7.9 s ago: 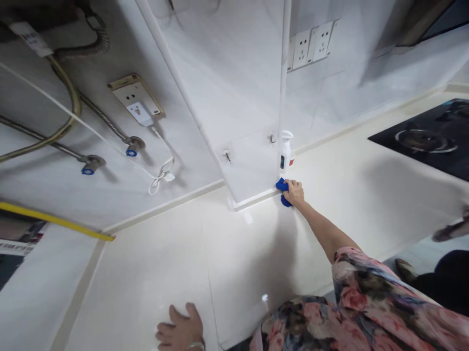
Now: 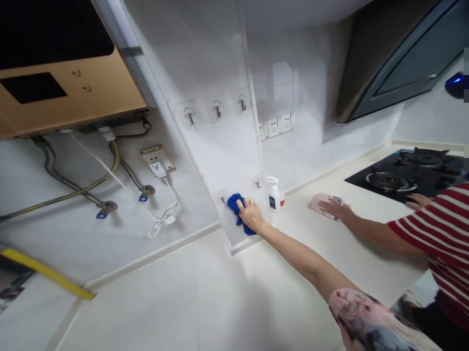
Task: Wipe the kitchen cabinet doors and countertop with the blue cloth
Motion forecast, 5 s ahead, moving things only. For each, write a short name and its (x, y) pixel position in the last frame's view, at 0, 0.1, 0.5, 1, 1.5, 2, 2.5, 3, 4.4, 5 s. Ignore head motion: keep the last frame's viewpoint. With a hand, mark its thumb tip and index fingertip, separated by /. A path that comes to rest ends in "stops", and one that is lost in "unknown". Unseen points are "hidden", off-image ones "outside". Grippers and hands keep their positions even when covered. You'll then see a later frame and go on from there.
blue cloth: (240, 212) (245, 217) (273, 230) (264, 213) (262, 237) (233, 263) (233, 324) (228, 345) outside outside
right hand: (240, 212)/(236, 201) (245, 216)/(240, 206) (274, 228)/(273, 220) (264, 204)/(274, 191) (263, 228)/(275, 219) (227, 270)/(229, 256) (231, 310)/(231, 309) (221, 322)/(216, 318) (262, 321)/(255, 312) (265, 321)/(260, 313)

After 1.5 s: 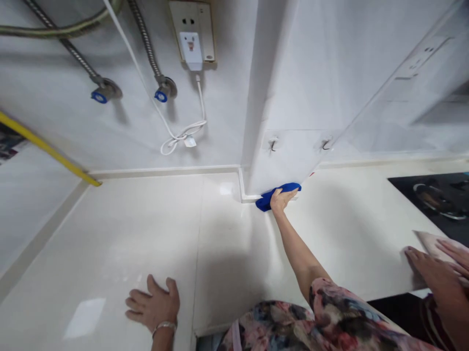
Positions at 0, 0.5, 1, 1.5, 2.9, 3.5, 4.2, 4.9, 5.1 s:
blue cloth: (276, 196) (239, 208) (228, 255) (229, 277) (193, 290) outside (203, 284) outside outside
left hand: (169, 281)/(149, 277) (165, 281)/(149, 278) (167, 283)/(151, 279) (226, 283)/(208, 264) (218, 292)/(217, 276) (90, 341)/(73, 339) (227, 283)/(221, 267) (129, 345)/(123, 329) outside/(75, 348)
right hand: (281, 189)/(298, 186) (233, 212)/(237, 200) (231, 246)/(228, 242) (229, 260)/(221, 252) (253, 261)/(249, 252) stops

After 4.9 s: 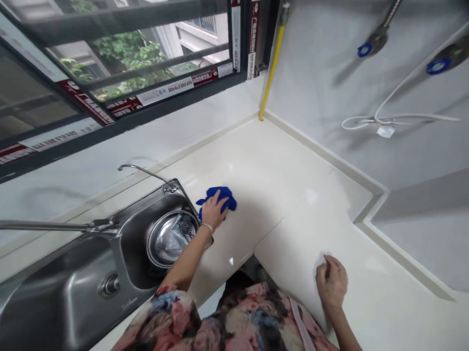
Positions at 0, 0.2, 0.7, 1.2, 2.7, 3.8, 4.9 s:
blue cloth: (217, 201) (203, 187) (200, 162) (266, 150) (204, 155) (349, 191) (299, 244)
left hand: (227, 206)/(228, 197) (213, 189)/(211, 183) (214, 159)/(207, 155) (281, 155)/(279, 149) (214, 159)/(208, 148) (364, 205)/(364, 200) (296, 254)/(308, 255)
right hand: (324, 265)/(324, 257) (323, 264)/(324, 256) (322, 265)/(324, 255) (324, 266)/(324, 255) (345, 332)/(359, 317) (347, 331)/(362, 315) (349, 327)/(366, 319)

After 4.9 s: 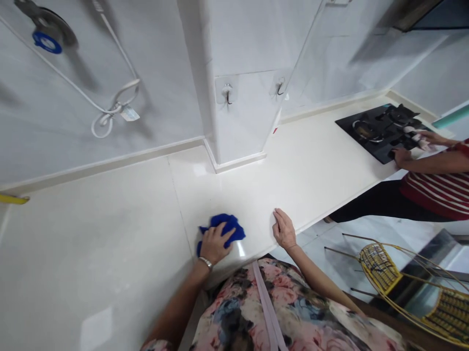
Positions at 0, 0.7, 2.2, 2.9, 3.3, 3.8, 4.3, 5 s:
blue cloth: (222, 232) (189, 207) (199, 175) (252, 201) (292, 206) (286, 215) (201, 206) (282, 162)
left hand: (229, 240)/(232, 228) (200, 207)/(199, 198) (213, 174)/(207, 172) (263, 205)/(260, 195) (301, 217)/(304, 205) (288, 226)/(297, 218) (209, 205)/(205, 199) (285, 168)/(289, 161)
right hand: (278, 223)/(274, 212) (278, 225)/(274, 212) (278, 223)/(274, 209) (281, 226)/(274, 221) (338, 234)/(329, 231) (325, 216)/(317, 213) (316, 201)/(310, 201) (314, 203)/(310, 202)

